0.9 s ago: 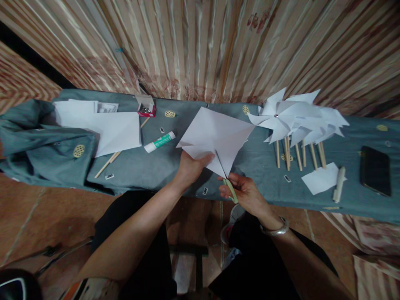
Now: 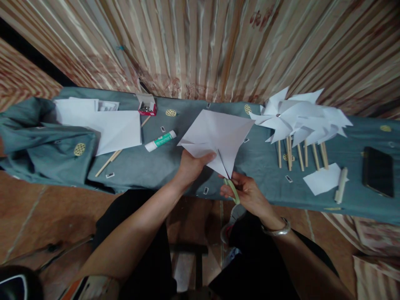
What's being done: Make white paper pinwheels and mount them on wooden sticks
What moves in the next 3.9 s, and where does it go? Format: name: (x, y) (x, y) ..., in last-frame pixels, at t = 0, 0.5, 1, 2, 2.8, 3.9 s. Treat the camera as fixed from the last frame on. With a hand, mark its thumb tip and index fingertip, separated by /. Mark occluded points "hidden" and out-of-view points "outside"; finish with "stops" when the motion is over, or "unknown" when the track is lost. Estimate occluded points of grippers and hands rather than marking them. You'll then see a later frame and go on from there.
white creased paper square: (217, 139) (217, 139) (219, 139) (218, 139) (218, 139) (204, 131)
left hand: (216, 154)/(209, 145) (216, 154)/(208, 146) (217, 155)/(209, 146) (217, 155)/(210, 148) (217, 155)/(211, 148) (204, 145)/(195, 132)
right hand: (218, 190)/(224, 189) (218, 190)/(216, 181) (218, 189)/(219, 184) (217, 188)/(217, 182) (216, 186)/(218, 183) (222, 201)/(222, 194)

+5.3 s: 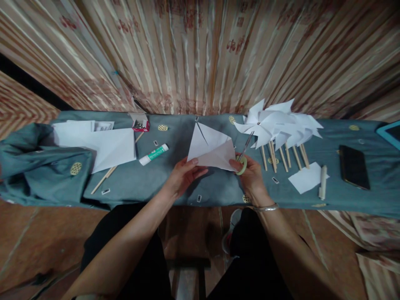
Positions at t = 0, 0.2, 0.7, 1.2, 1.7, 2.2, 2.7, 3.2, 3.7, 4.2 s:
white creased paper square: (210, 148) (207, 146) (208, 143) (201, 146) (185, 136) (183, 137) (188, 140) stops
green-handled scissors: (242, 155) (239, 155) (239, 154) (233, 161) (217, 179) (213, 186) stops
left hand: (200, 160)/(200, 158) (202, 156)/(201, 155) (209, 159)/(209, 159) (193, 151)/(191, 149) (188, 151)/(178, 137) (190, 154)/(175, 136) (193, 156)/(179, 140) stops
right hand: (229, 161)/(233, 157) (223, 162)/(230, 154) (225, 159)/(231, 153) (216, 168)/(222, 160) (213, 185)/(207, 184) (210, 192)/(205, 193) (210, 192)/(205, 193) (209, 193)/(205, 193) (208, 195)/(205, 192) (206, 197)/(205, 192)

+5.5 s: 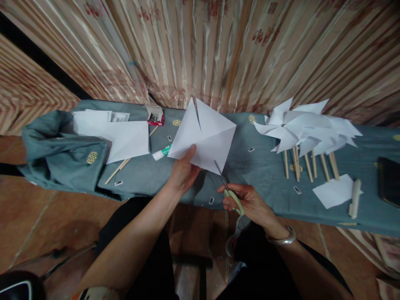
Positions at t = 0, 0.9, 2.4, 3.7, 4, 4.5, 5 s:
white creased paper square: (203, 137) (210, 142) (212, 145) (215, 148) stops
left hand: (196, 146)/(194, 141) (203, 150)/(200, 143) (204, 154)/(204, 148) (207, 156)/(207, 150) stops

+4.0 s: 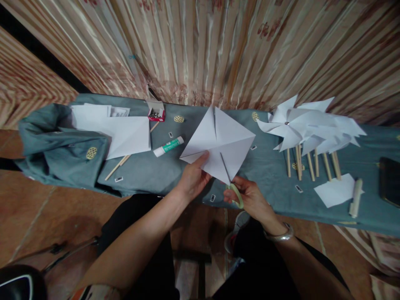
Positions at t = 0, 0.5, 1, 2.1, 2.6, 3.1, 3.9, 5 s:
white creased paper square: (217, 145) (219, 146) (218, 146) (210, 140) (219, 156) (227, 168) (230, 150) (198, 134)
green-handled scissors: (231, 183) (231, 183) (230, 183) (231, 190) (283, 159) (267, 166) (259, 159) (233, 188)
left hand: (209, 153)/(209, 147) (210, 154)/(210, 146) (210, 154)/(210, 147) (201, 148)/(201, 141) (209, 156)/(209, 150) (217, 167)/(217, 162) (212, 152)/(220, 149) (200, 150)/(194, 136)
right hand: (219, 194)/(222, 188) (221, 192)/(224, 189) (220, 192)/(224, 189) (224, 204)/(223, 192) (268, 164)/(269, 158) (252, 178)/(254, 167) (243, 164)/(248, 159) (227, 199)/(223, 195)

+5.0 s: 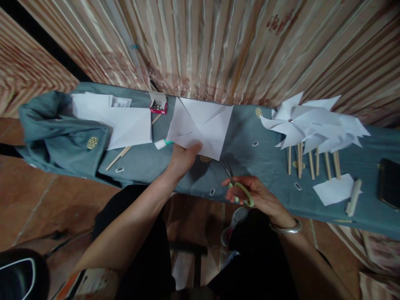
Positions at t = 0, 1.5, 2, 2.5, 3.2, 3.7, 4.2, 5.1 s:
white creased paper square: (200, 127) (210, 135) (209, 134) (210, 135) (208, 134) (207, 133) (211, 135) (213, 137)
left hand: (202, 143)/(196, 129) (212, 150)/(204, 133) (210, 149)/(205, 136) (210, 150)/(205, 135) (209, 149)/(203, 135) (208, 149)/(203, 136) (212, 151)/(207, 139) (214, 154)/(208, 140)

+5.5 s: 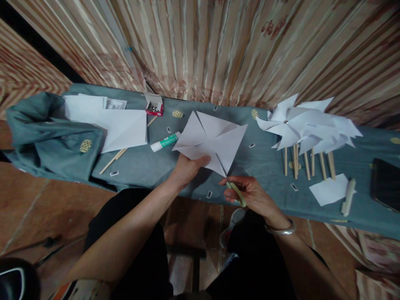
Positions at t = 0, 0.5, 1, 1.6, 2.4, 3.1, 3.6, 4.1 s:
white creased paper square: (210, 141) (214, 142) (214, 142) (217, 145) (217, 145) (217, 146) (215, 147) (213, 140)
green-handled scissors: (229, 182) (229, 181) (230, 181) (230, 181) (231, 180) (231, 180) (231, 180) (237, 186)
left hand: (211, 157)/(205, 146) (212, 159)/(207, 148) (214, 159)/(208, 150) (216, 162)/(210, 153) (216, 162)/(211, 152) (217, 163)/(211, 153) (217, 162)/(210, 153) (215, 156)/(208, 141)
right hand: (223, 193)/(221, 187) (222, 193)/(220, 188) (221, 194)/(219, 185) (220, 194)/(218, 175) (221, 193)/(218, 175) (220, 192)/(220, 177) (221, 191)/(220, 175) (229, 200)/(227, 179)

